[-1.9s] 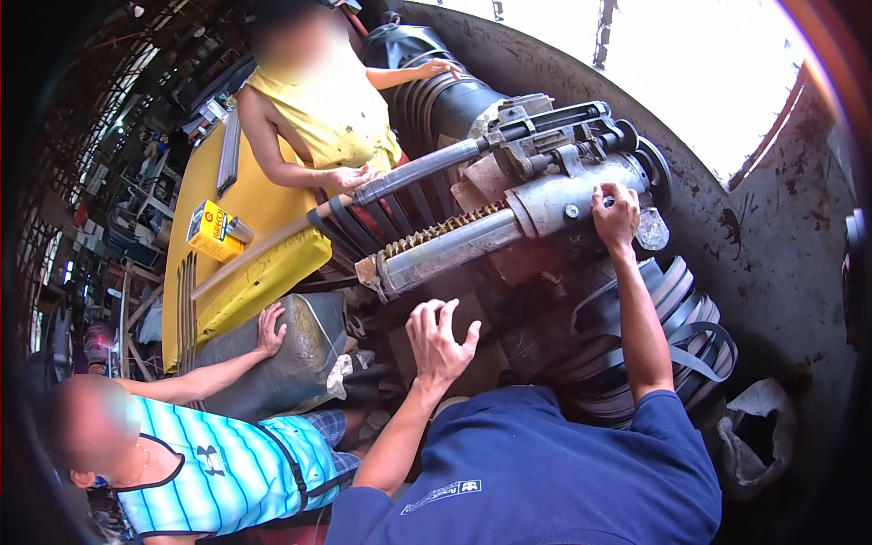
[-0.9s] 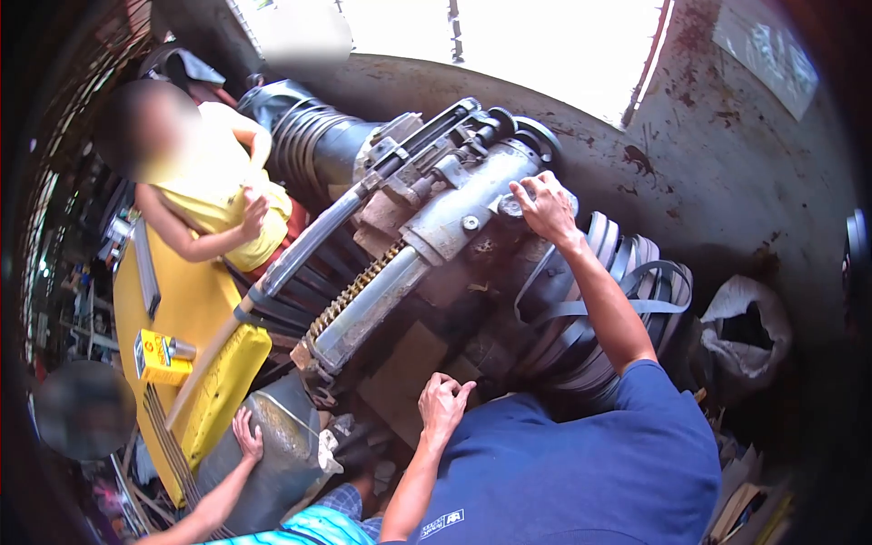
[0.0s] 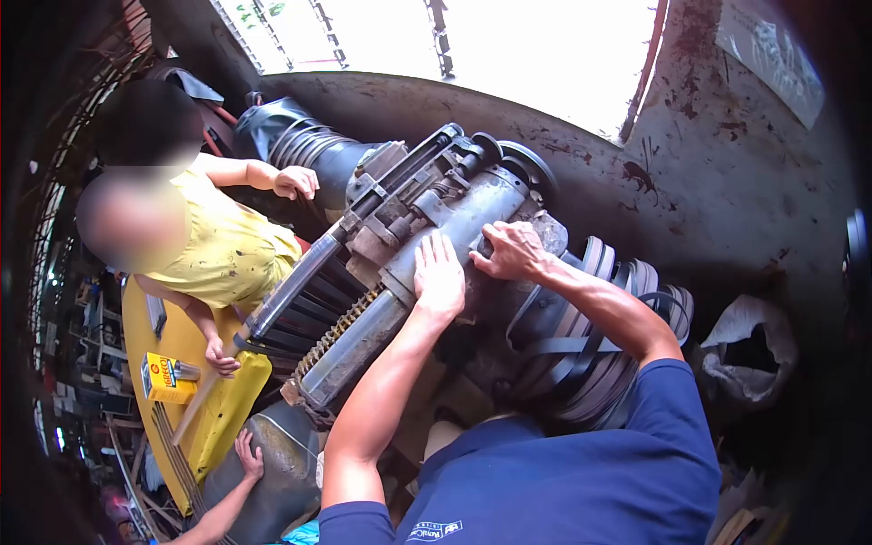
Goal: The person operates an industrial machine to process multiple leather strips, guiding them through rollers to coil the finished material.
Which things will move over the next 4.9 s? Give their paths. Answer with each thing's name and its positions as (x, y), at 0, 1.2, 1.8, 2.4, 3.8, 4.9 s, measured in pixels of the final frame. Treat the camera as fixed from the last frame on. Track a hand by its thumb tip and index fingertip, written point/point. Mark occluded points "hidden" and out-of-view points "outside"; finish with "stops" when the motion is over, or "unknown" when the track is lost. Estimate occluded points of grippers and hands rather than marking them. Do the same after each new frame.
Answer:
left hand: (455, 288)/(442, 235) (448, 274)/(439, 235) (443, 274)/(438, 233) (450, 262)/(439, 232) (451, 262)/(436, 229) (445, 270)/(437, 228)
right hand: (474, 257)/(493, 238) (477, 262)/(497, 234) (507, 273)/(480, 262) (495, 272)/(484, 236) (479, 274)/(494, 240) (479, 258)/(496, 241)

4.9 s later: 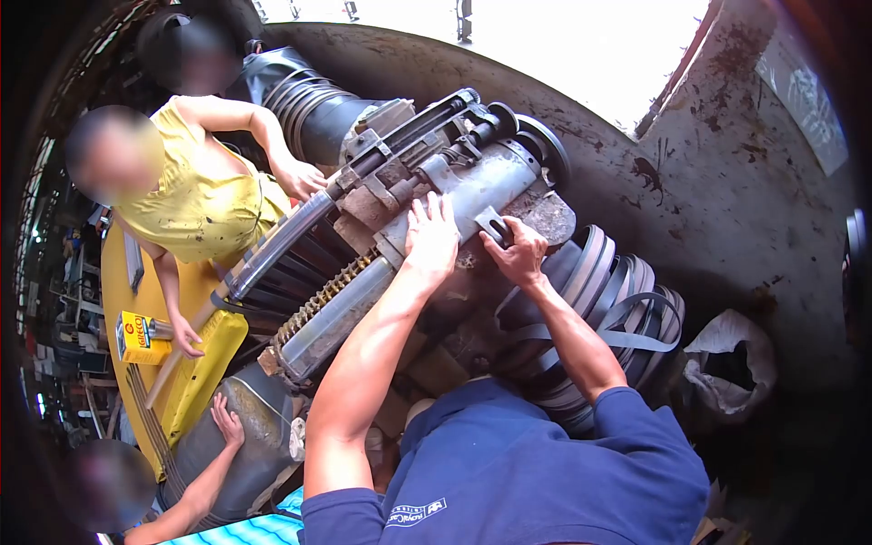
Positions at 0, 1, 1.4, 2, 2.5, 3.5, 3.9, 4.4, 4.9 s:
hinged gray metal machine cover: (463, 202) (444, 152) (423, 165) (414, 151) (409, 152) (419, 147) (444, 160) (458, 179) (435, 144)
left hand: (445, 244)/(441, 198) (444, 169)/(420, 148) (436, 143)/(394, 148) (391, 127)/(359, 149) (381, 125)/(352, 147) (375, 136)/(363, 136) (424, 180)/(414, 168) (445, 212)/(426, 191) (404, 159)/(393, 156)
right hand: (483, 236)/(503, 220) (449, 136)/(480, 125) (488, 146)/(502, 139) (544, 201)/(544, 210) stops

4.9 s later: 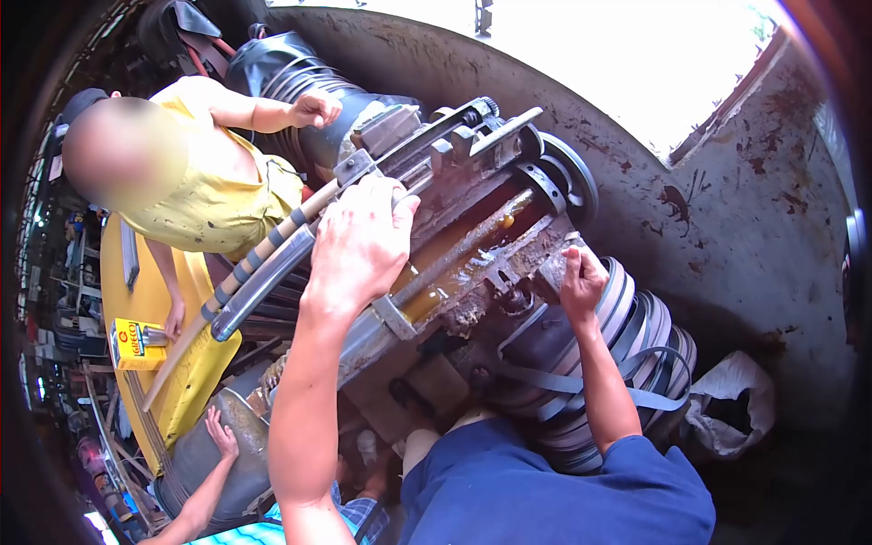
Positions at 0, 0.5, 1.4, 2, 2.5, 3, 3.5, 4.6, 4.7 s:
hinged gray metal machine cover: (450, 177) (451, 176) (467, 242) (459, 257) (464, 248) stops
round metal locking knob: (515, 300) (515, 300) (515, 300) (519, 297) (523, 294) (520, 297) (527, 296) (511, 276) (509, 273)
left hand: (409, 203)/(396, 195) (411, 203)/(401, 197) (469, 304)/(459, 279) (483, 320)/(455, 281) (476, 320)/(452, 282) (480, 320)/(457, 281) (481, 322)/(457, 283) (468, 315)/(452, 281) (468, 315)/(451, 281)
right hand: (572, 250)/(567, 254) (574, 251)/(566, 255) (533, 242)/(534, 242) (486, 248)/(483, 233) (500, 316)/(519, 289) (530, 319)/(512, 291) (524, 309)/(519, 264) (531, 291)/(495, 298) (529, 297)/(494, 285)

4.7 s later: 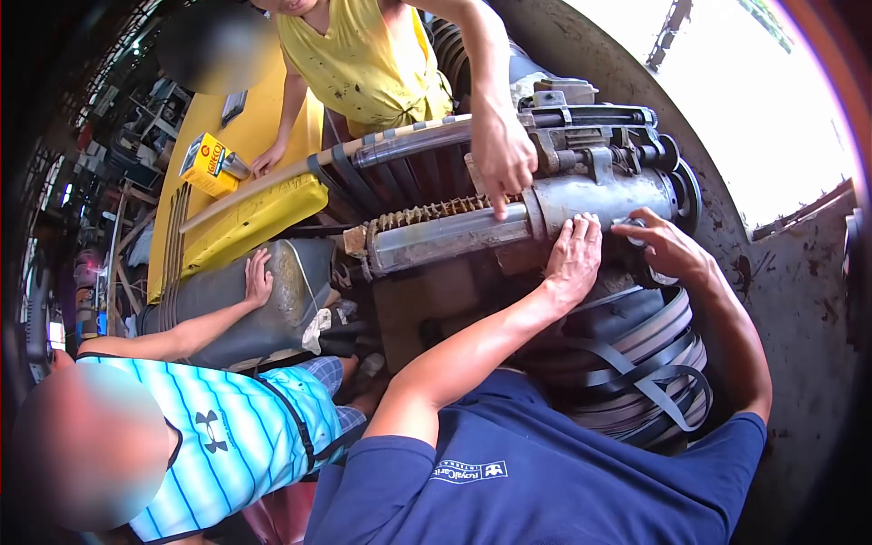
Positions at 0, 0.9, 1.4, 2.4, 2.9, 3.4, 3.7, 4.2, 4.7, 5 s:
pivoting steel roller arm: (525, 123) (525, 123) (525, 123) (525, 123) (514, 109) (547, 120) (561, 158) (553, 197) (549, 206) (563, 206)
left hand: (588, 249)/(590, 216) (592, 252)/(595, 216) (593, 256)/(596, 216) (605, 249)/(598, 224) (546, 102)/(534, 95) (584, 124)/(571, 104) (601, 176)/(595, 152) (595, 222)/(598, 199) (590, 236)/(596, 212) (586, 237)/(595, 213)
right hand: (641, 255)/(621, 233) (619, 238)/(649, 230) (627, 255)/(638, 217) (624, 262)/(627, 226) (614, 240)/(634, 221) (617, 235)/(638, 227) (625, 229)/(650, 228) (648, 284)/(647, 281) (655, 303)/(652, 299) (676, 346)/(678, 344)

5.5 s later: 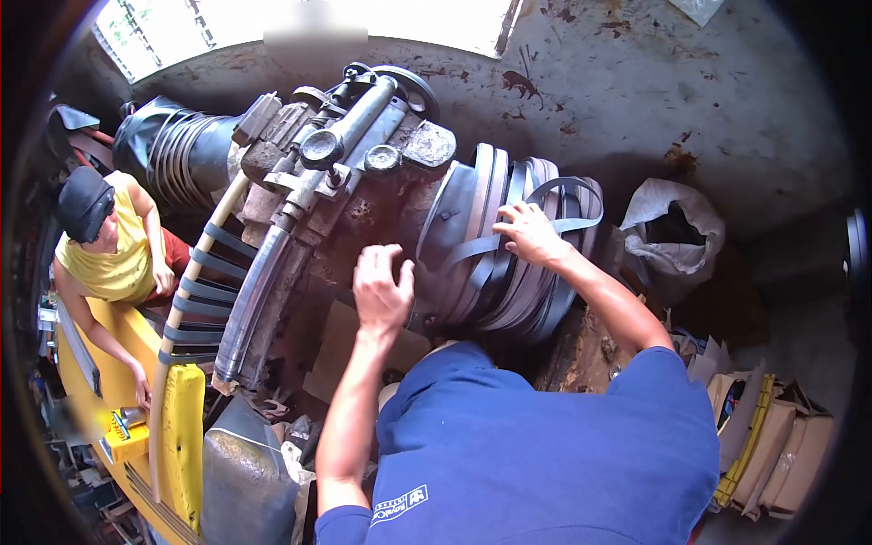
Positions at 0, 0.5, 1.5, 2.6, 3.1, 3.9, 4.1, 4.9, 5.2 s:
long dark gray leather strip: (525, 236) (535, 234) (657, 141) hidden (315, 463) (565, 241) (536, 194) (471, 290) hidden
bunch of gray leather strips: (204, 297) (204, 297) (204, 297) (204, 297) (204, 297) (204, 297) (204, 297) (204, 297) (201, 316)
left hand: (409, 264)/(397, 250) (443, 306)/(433, 295) (574, 186)/(565, 197) outside/(189, 499) (250, 472)/(245, 459) (531, 330)/(514, 284) (461, 369)/(441, 323) (194, 376)/(191, 378) (194, 343)/(192, 350)
right hand: (509, 244)/(498, 227) (517, 210)/(523, 193) (756, 31)/(758, 25) (241, 456)/(217, 433) (411, 418)/(399, 406) (606, 47)/(592, 46) (550, 89)/(555, 98) (503, 211)/(512, 198) (437, 333)/(441, 324)

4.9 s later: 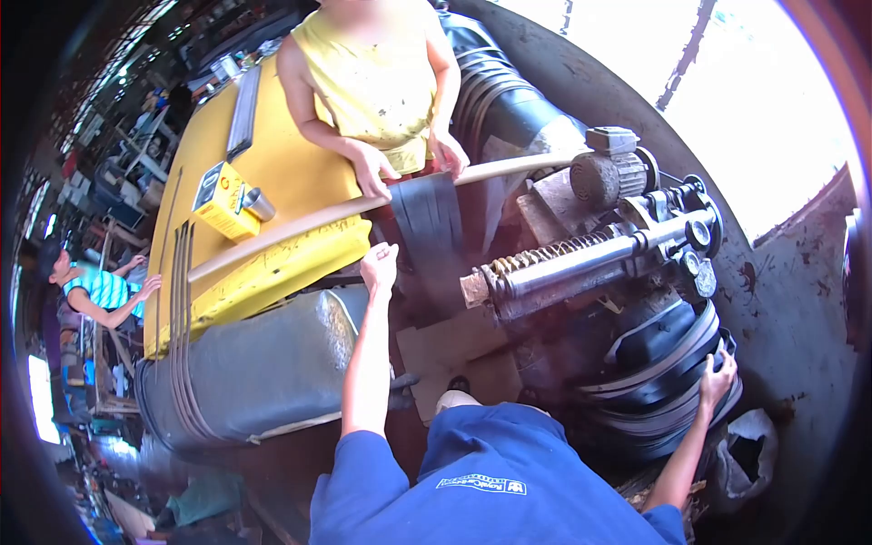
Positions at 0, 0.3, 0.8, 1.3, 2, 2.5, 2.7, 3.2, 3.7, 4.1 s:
gray leather strip: hidden hidden hidden hidden (342, 187) (360, 237) (372, 233) (404, 241) (407, 192) (400, 180)
bunch of gray leather strips: (425, 218) (423, 212) (425, 208) (419, 200) (416, 200) (416, 200) (416, 200) (417, 189) (414, 188) (412, 179)
left hand: (396, 248)/(385, 245) (406, 224)/(391, 225) (403, 207)/(392, 208) (389, 195)/(390, 200) (323, 176)/(332, 159) (351, 262)/(362, 250) (352, 242)/(360, 245) (415, 200)/(404, 188) (420, 200)/(420, 192) (416, 200)/(419, 193)
right hand: (713, 356)/(722, 353) (646, 398)/(654, 394) (585, 425)/(589, 424) (581, 425)/(586, 423) (460, 370)/(461, 355) (365, 220)/(362, 225) (364, 240)/(364, 236) (402, 267)/(407, 267) (435, 222)/(454, 220) (440, 189)/(443, 189)

